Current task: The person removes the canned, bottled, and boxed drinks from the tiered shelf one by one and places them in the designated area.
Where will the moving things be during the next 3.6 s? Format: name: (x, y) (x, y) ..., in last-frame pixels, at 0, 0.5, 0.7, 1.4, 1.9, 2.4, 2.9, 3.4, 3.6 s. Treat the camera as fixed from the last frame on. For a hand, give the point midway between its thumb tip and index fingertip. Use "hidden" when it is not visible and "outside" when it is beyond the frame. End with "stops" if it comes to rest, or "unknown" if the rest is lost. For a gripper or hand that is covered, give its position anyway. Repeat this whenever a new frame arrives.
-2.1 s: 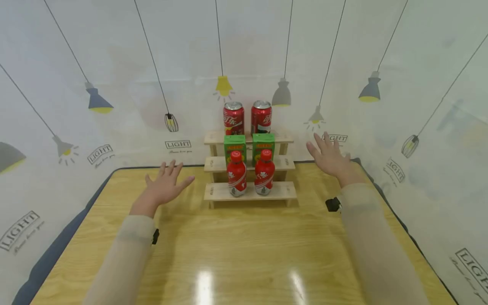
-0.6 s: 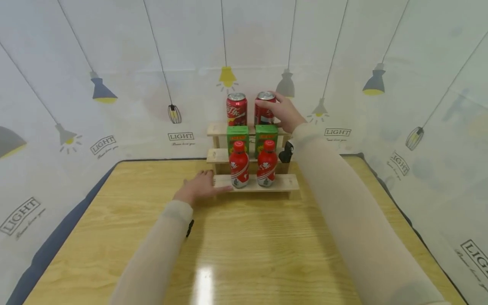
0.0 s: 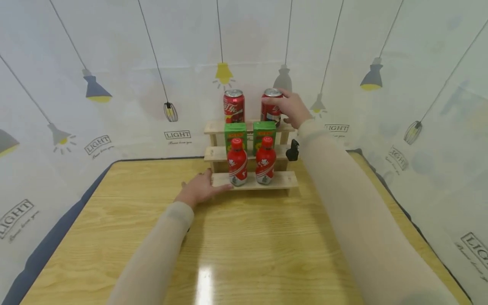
red soda can: (271, 107) (285, 111) (298, 110) (343, 146) (346, 155) (347, 155) (345, 157) (345, 157) hidden
right hand: (267, 96) (280, 99) (293, 98) (337, 131) (343, 143) (346, 141) (347, 108) (315, 84) (300, 82)

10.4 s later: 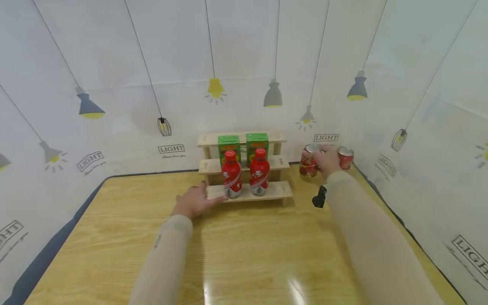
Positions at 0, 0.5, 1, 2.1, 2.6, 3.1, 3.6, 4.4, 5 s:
green drink carton: (258, 145) (258, 145) (258, 145) (258, 145) (258, 145) (258, 145) (258, 145) (259, 145) (275, 149)
right hand: (307, 148) (303, 151) (303, 151) (306, 150) (290, 118) (262, 129) (260, 136) (260, 137) (276, 137)

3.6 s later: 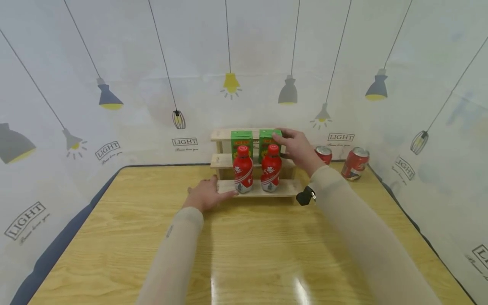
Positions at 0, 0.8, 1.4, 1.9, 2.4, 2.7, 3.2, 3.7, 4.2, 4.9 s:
green drink carton: (270, 141) (272, 142) (288, 146) (305, 148) (333, 154) (349, 165) (361, 177) (363, 182) stops
right hand: (273, 133) (274, 134) (290, 134) (308, 135) (337, 142) (353, 150) (362, 162) (366, 165) (365, 168) (366, 163)

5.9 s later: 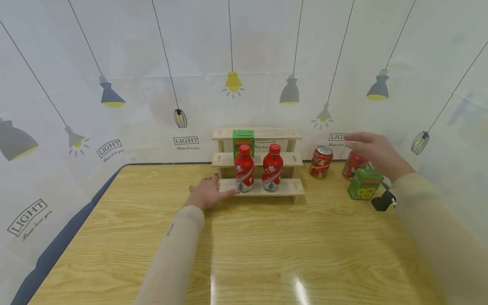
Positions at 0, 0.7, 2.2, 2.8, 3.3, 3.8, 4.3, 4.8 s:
green drink carton: (243, 141) (243, 141) (243, 141) (243, 142) (244, 142) (246, 142) (256, 145) (268, 142)
right hand: (340, 141) (311, 133) (251, 133) (248, 135) (248, 138) (251, 137) (260, 137) (272, 136)

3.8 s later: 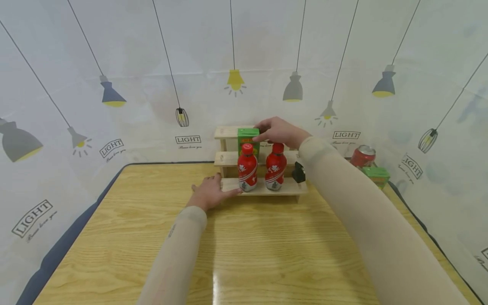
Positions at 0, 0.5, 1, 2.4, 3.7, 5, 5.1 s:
green drink carton: (249, 141) (259, 143) (271, 141) (310, 145) (336, 161) (335, 177) (335, 178)
right hand: (253, 136) (263, 135) (275, 135) (314, 137) (339, 150) (336, 167) (335, 167)

